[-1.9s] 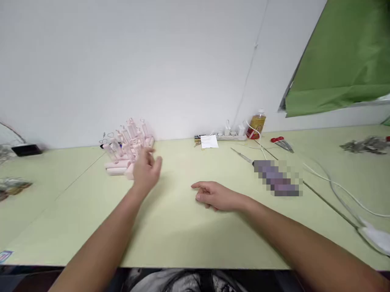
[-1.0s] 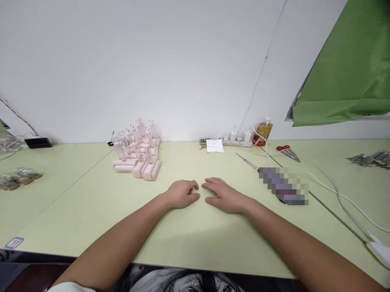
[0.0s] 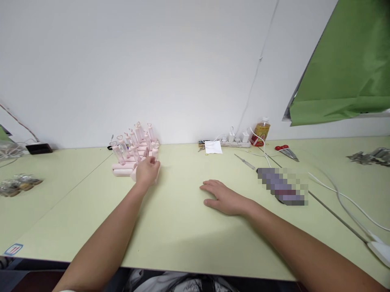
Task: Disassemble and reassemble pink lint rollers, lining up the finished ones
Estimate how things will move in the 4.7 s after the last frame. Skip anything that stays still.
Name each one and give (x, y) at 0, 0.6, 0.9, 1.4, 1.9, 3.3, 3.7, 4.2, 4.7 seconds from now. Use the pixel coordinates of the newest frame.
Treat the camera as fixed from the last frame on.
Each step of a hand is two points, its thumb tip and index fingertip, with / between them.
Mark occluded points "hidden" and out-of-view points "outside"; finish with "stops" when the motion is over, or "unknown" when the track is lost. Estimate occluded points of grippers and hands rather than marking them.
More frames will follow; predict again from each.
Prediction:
pink lint roller head frame: (152, 171) (193, 178) (193, 175) (177, 170) (194, 177) (207, 207) (203, 199) (202, 200) (202, 204)
clear roller handle with pink heart loop: (148, 155) (172, 164) (173, 166) (160, 162) (174, 168) (204, 235) (201, 227) (201, 226) (202, 233)
translucent roller cover: hidden (201, 184) (202, 180) (217, 162) (223, 159) stops
white adhesive roll: hidden (199, 182) (201, 179) (187, 171) (204, 181) (206, 196) (202, 190) (204, 181) (209, 182)
left hand: (159, 161)/(157, 163) (182, 167)/(186, 167) (191, 173)/(192, 174) (179, 163)/(180, 167) (195, 178)/(194, 175) (197, 198)/(192, 191) (193, 189)/(187, 186) (191, 190)/(188, 184) (194, 186)/(196, 173)
right hand: (205, 202)/(200, 189) (204, 181)/(196, 180) (204, 181)/(198, 176) (224, 163)/(221, 155) (198, 182)/(196, 176) (205, 199)/(202, 199) (200, 192)/(201, 194) (203, 182)/(202, 183) (208, 181)/(206, 181)

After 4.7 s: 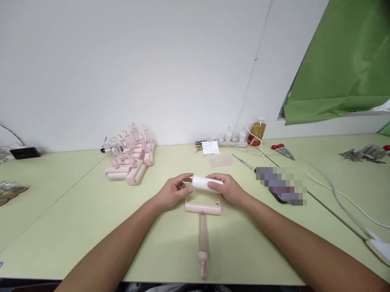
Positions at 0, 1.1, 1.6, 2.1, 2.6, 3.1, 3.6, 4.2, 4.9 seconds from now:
white adhesive roll: (207, 184) (208, 188) (201, 184) (201, 186) (200, 184) (201, 184) (204, 180) (243, 158) (230, 157)
round pink end cap: hidden (192, 189) (185, 183) (185, 185) (185, 184) (185, 184) (186, 187) stops
left hand: (192, 189)/(193, 174) (192, 192)/(195, 186) (186, 184)/(189, 182) (187, 186)/(189, 183) (187, 186)/(188, 180) (185, 187)/(189, 184) (187, 190)/(189, 187) stops
right hand: (206, 183)/(204, 182) (210, 176)/(204, 184) (215, 182)/(205, 177) (215, 187)/(207, 181) (212, 184)/(208, 177) (212, 186)/(208, 179) (215, 175)/(212, 179) (249, 153)/(246, 152) (230, 144)/(230, 143)

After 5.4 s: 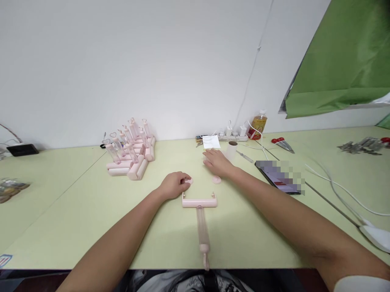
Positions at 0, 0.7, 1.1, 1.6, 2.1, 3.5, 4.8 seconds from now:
pink lint roller head frame: (199, 203) (199, 203) (199, 203) (199, 203) (204, 203) (196, 197) (187, 179)
clear roller handle with pink heart loop: (202, 231) (202, 231) (202, 231) (202, 231) (202, 231) (209, 190) (208, 187)
round pink end cap: (188, 181) (190, 177) (196, 175) (204, 173) (211, 170) stops
left hand: (188, 185)/(191, 181) (187, 179)/(189, 175) (188, 181)/(190, 177) (188, 181)/(190, 179) (203, 205)/(199, 207) (201, 196)/(202, 192) (193, 177)/(190, 177)
right hand: (205, 161)/(202, 155) (192, 189)/(195, 186) (207, 180)/(213, 187) (209, 176)/(213, 176) (210, 175)/(207, 168) (207, 199)/(201, 195) (207, 194)/(205, 192)

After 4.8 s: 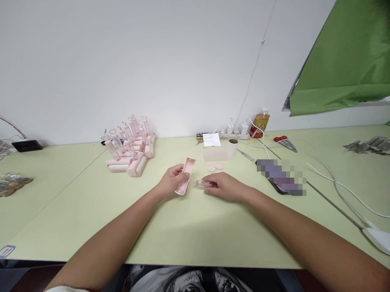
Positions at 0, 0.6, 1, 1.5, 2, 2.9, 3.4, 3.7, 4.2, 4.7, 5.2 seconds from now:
pink lint roller head frame: (185, 176) (196, 178) (213, 158) (215, 160) (217, 162) (216, 162) (216, 162) (216, 162) (212, 162) (213, 162) (215, 162)
clear roller handle with pink heart loop: (206, 184) (212, 190) stops
left hand: (191, 174)/(189, 174) (191, 181)/(191, 186) (189, 173)/(188, 165) (188, 176)/(188, 174) (188, 177)/(189, 174) (188, 177)/(188, 175) (188, 177)/(188, 175) (188, 178)/(188, 175) (190, 178)/(190, 176) stops
right hand: (206, 191)/(204, 189) (205, 180)/(213, 185) (225, 157)/(228, 167) (226, 160)/(228, 168) (229, 162)/(232, 170) (222, 169)/(223, 176) unknown

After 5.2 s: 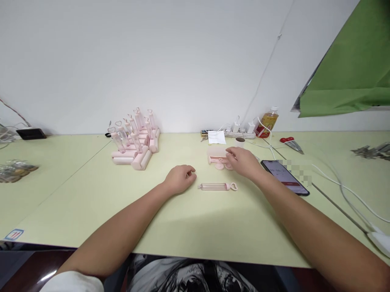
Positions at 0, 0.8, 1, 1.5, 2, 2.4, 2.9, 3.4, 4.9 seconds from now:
clear roller handle with pink heart loop: (217, 187) (216, 187) (214, 185) (204, 180) (205, 180) (206, 180) (222, 165) (243, 158) (243, 153)
left hand: (195, 175)/(195, 172) (206, 194)/(205, 187) (202, 185)/(202, 183) (204, 184)/(201, 182) (205, 185)/(200, 185) (205, 186)/(200, 185) (203, 179)/(197, 182) (198, 176)/(197, 178) (205, 185)/(204, 187)
right hand: (227, 154)/(224, 153) (215, 171)/(215, 174) (215, 174)/(221, 182) (204, 175)/(212, 184) (203, 176)/(213, 189) (205, 179)/(214, 191) (218, 165)/(230, 175) (239, 160)/(243, 166) (241, 151)/(247, 155)

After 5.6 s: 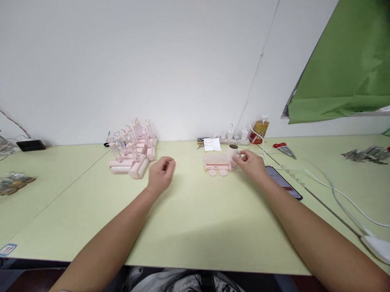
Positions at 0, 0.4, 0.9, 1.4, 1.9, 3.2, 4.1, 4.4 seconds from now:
pink lint roller with heart handle: (139, 166) (139, 166) (173, 160) (182, 159) (171, 160) (212, 189) (207, 197) (203, 192)
translucent roller cover: (141, 170) (142, 169) (179, 162) (212, 167) (190, 156) (192, 161) stops
left hand: (173, 163)/(174, 165) (138, 152)/(128, 145) (163, 152)/(161, 152) (172, 157)/(176, 156) (164, 154)/(166, 157) (194, 179)/(195, 174) (199, 193)/(190, 188) (193, 187)/(185, 185)
right hand: (234, 157)/(237, 156) (241, 152)/(241, 152) (206, 182)/(200, 173) (206, 173)/(204, 169) (189, 161)/(189, 150) (208, 181)/(204, 184) (202, 198)/(196, 187) (197, 189)/(192, 181)

